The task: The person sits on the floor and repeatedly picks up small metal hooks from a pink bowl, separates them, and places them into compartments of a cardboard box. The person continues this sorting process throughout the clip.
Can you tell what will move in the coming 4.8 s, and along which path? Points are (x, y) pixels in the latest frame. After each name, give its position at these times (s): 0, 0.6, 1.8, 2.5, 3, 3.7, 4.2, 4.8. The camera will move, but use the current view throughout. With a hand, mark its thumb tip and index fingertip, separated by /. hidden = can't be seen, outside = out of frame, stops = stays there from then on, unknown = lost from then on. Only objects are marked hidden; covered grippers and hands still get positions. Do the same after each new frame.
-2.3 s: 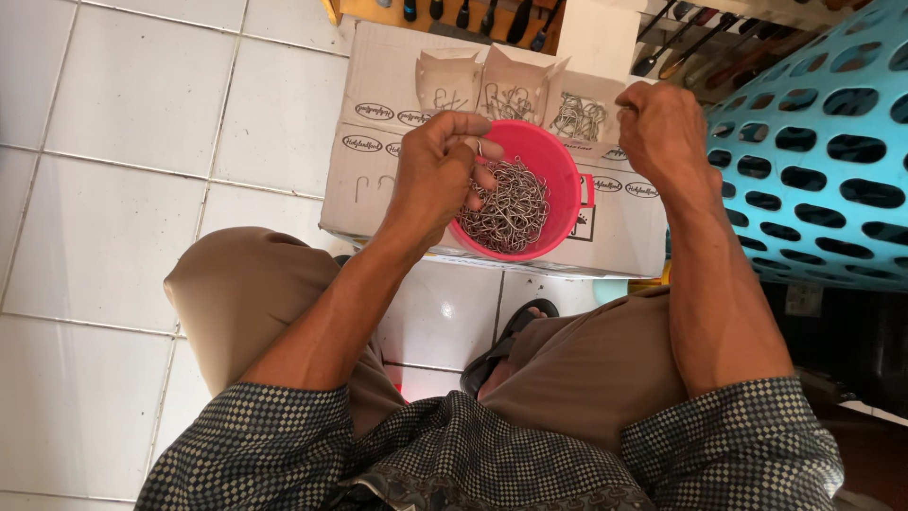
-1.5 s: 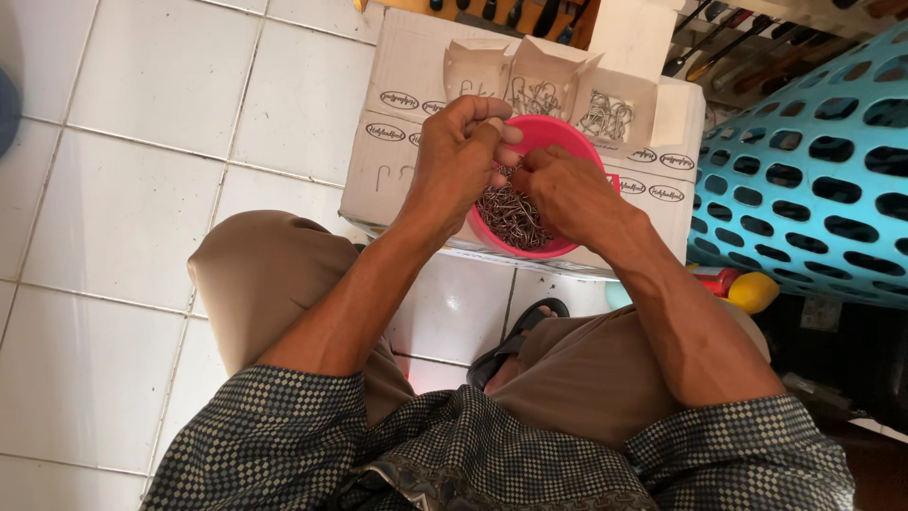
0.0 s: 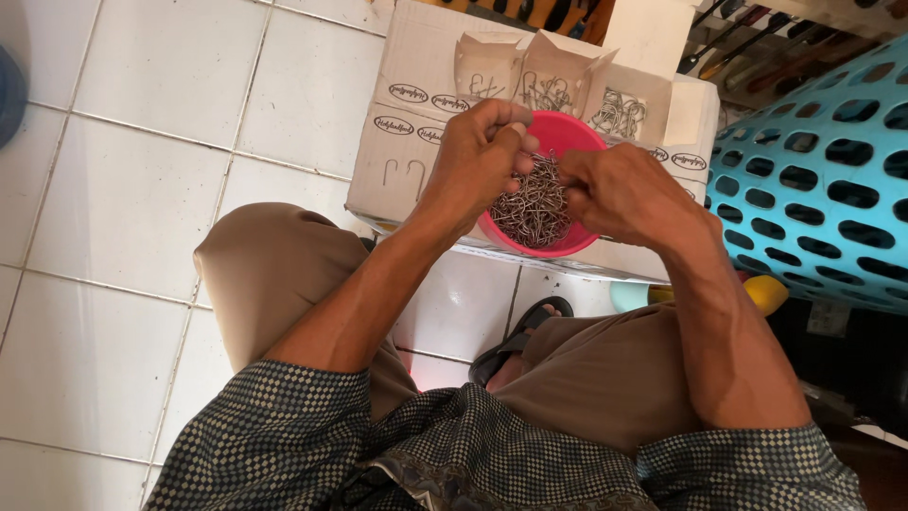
metal fishing hook: hidden hidden (534, 150) (532, 179) hidden hidden hidden hidden
left hand: (517, 130)/(531, 121) (529, 144)/(546, 139) (548, 162)/(551, 149) (540, 119)/(561, 170) (502, 102)/(521, 106) (488, 91)/(511, 89) (486, 86)/(509, 83) (491, 87)/(514, 89)
right hand: (571, 200)/(578, 204) (568, 169)/(556, 172) (568, 167)/(565, 171) (553, 170)/(551, 179) (603, 109)/(595, 122) (572, 72)/(578, 95) (562, 68)/(553, 92) (549, 212)/(563, 208)

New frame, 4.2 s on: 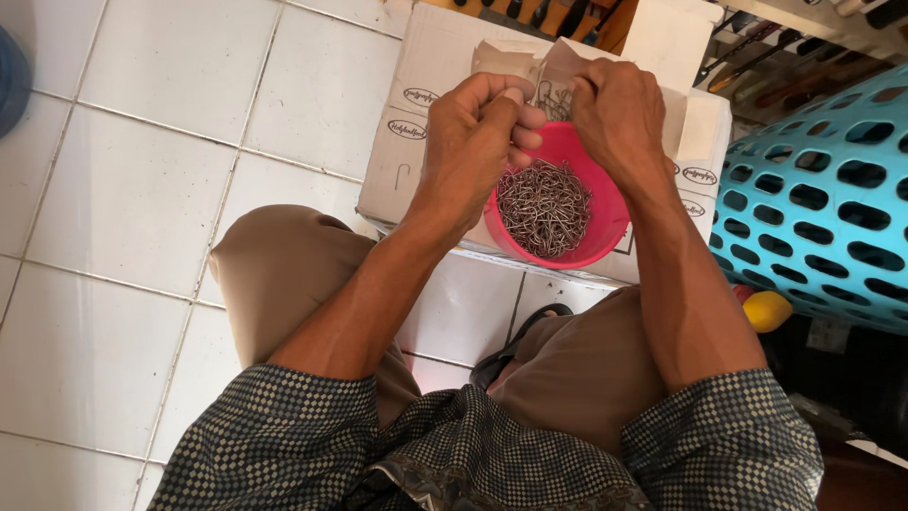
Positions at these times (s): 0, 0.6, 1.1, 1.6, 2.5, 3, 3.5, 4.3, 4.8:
metal fishing hook: hidden hidden hidden hidden hidden hidden (550, 178) (549, 201) (548, 202)
metal fishing hook: hidden hidden hidden hidden (569, 192) (576, 187) (584, 176) (557, 198) (556, 199)
left hand: (514, 98)/(536, 96) (519, 99)/(541, 102) (520, 100)/(541, 103) (519, 104)/(543, 106) (560, 162)/(567, 167) (568, 194)/(569, 198) (559, 183)/(563, 189) (570, 130)/(575, 199) (572, 131)/(567, 196)
right hand: (585, 80)/(574, 103) (564, 223)/(578, 220) (578, 217)/(577, 216) (574, 213)/(577, 210) (584, 199)/(574, 210) (588, 180)/(580, 188) (604, 175)/(597, 184) (580, 185)/(562, 186) (578, 188)/(562, 187)

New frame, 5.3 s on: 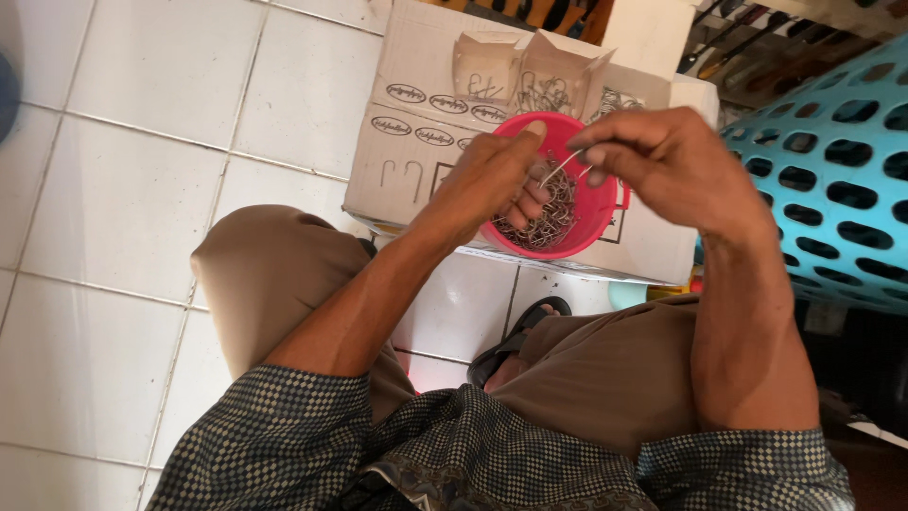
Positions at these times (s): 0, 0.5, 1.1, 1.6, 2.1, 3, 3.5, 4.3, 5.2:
metal fishing hook: hidden hidden (515, 113) (516, 116) (524, 123) (529, 166) stops
metal fishing hook: (560, 166) (653, 107) hidden hidden hidden hidden hidden hidden hidden
metal fishing hook: hidden hidden hidden hidden (560, 179) (536, 163) stops
left hand: (543, 126)/(552, 181) (526, 124)/(542, 145) (508, 102)/(531, 115) (509, 103)/(532, 119) (514, 112)/(537, 128) (530, 119)/(558, 160) stops
right hand: (593, 152)/(568, 148) (689, 101)/(665, 96) (590, 123)/(577, 119) (565, 185)/(536, 163) (570, 182)/(572, 193) (557, 149)/(559, 145) stops

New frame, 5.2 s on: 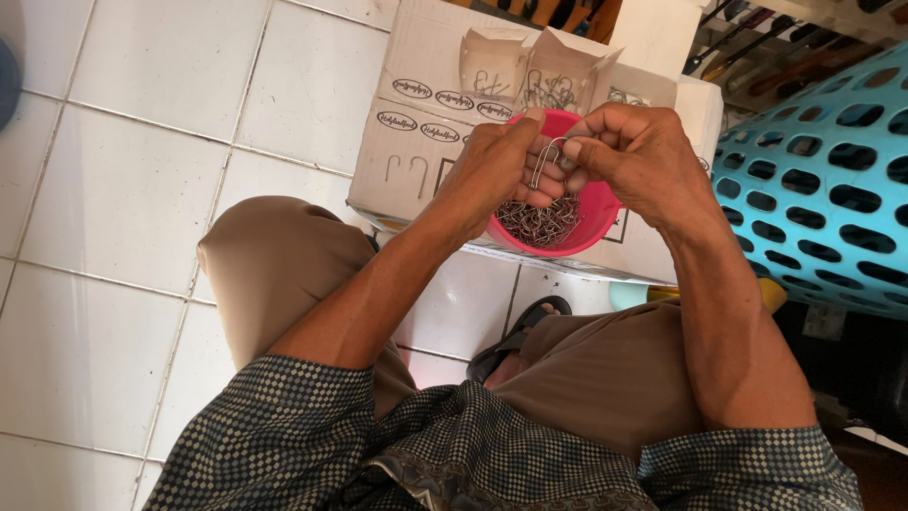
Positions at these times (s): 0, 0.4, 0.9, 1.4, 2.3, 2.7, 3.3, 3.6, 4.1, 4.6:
metal fishing hook: (538, 162) (538, 162) (537, 162) (538, 161) (531, 150) (526, 147) (524, 125) (522, 122) stops
metal fishing hook: (545, 159) (546, 159) (544, 159) (545, 159) (662, 109) hidden hidden hidden hidden hidden
left hand: (538, 112)/(565, 157) (537, 110)/(566, 156) (538, 110)/(566, 156) (540, 113)/(567, 157) (540, 118)/(557, 145) (533, 113)/(551, 138) (517, 108)/(540, 113) (516, 106)/(540, 112) (508, 110)/(535, 119) (509, 110)/(535, 116)
right hand: (563, 144)/(567, 142) (564, 146)/(566, 144) (566, 145)/(568, 143) (562, 144)/(565, 143) (688, 98)/(685, 113) (692, 92)/(686, 69) (562, 197)/(533, 186) (570, 187)/(572, 205) (538, 226)/(551, 220) (551, 209)/(550, 217)

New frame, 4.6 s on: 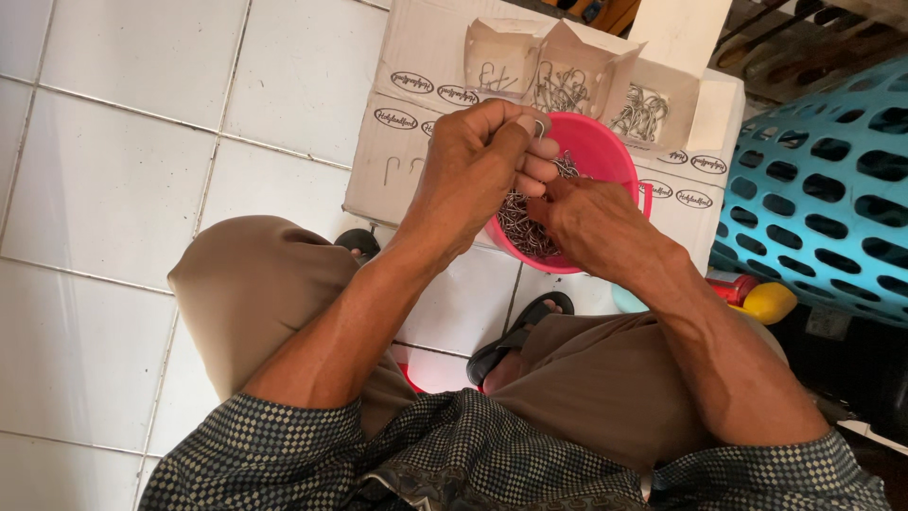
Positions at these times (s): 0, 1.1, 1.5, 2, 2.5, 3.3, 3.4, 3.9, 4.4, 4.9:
metal fishing hook: (536, 131) (538, 134) (531, 165) (530, 168) (525, 166) (525, 156) (522, 151) (519, 150) (520, 153) (524, 168)
metal fishing hook: hidden (567, 190) (563, 175) (553, 169) (569, 155) (666, 105) hidden hidden hidden hidden
left hand: (522, 126)/(551, 132) (522, 129)/(553, 137) (536, 127)/(561, 155) (531, 124)/(556, 154) (527, 120)/(553, 157) (520, 109)/(547, 151) (518, 104)/(544, 145) (514, 101)/(542, 140) (521, 110)/(545, 146) (527, 125)/(551, 160)
right hand: (560, 219)/(559, 227) (578, 202)/(570, 196) (573, 158)/(572, 162) (564, 152)/(565, 156) (584, 138)/(584, 142) (684, 88)/(672, 100) (689, 86)/(676, 99) (568, 206)/(551, 204) (546, 210)/(545, 214) (607, 197)/(585, 193)

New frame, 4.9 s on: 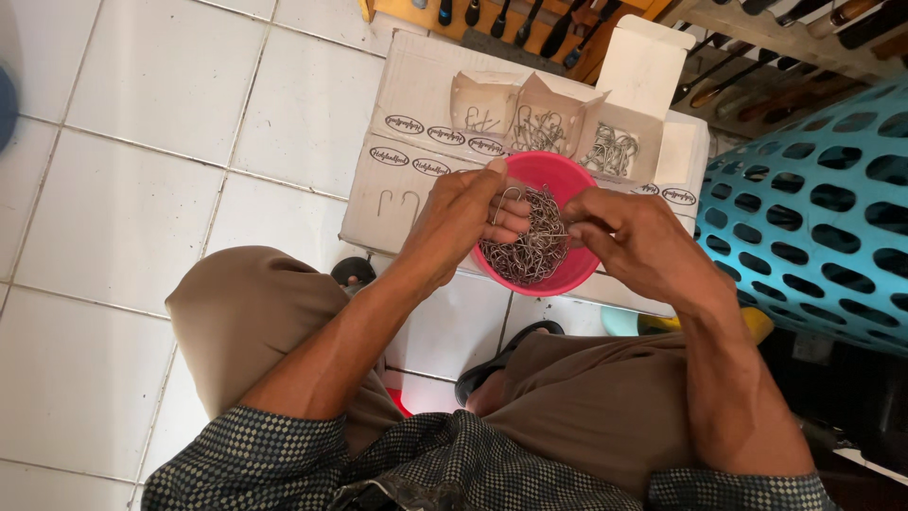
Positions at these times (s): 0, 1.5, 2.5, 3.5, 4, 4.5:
metal fishing hook: (501, 202) hidden (522, 234) (500, 180) (494, 175) (464, 158)
left hand: (501, 165)/(525, 195) (533, 222)/(541, 222) (528, 181)/(548, 215) (492, 152)/(514, 157) (488, 146)/(510, 149) (459, 120)/(484, 127)
right hand: (576, 227)/(556, 224) (591, 205)/(572, 207) (557, 219)/(535, 212) (595, 167)/(583, 160) (507, 230)/(499, 229) (524, 234)/(524, 240)

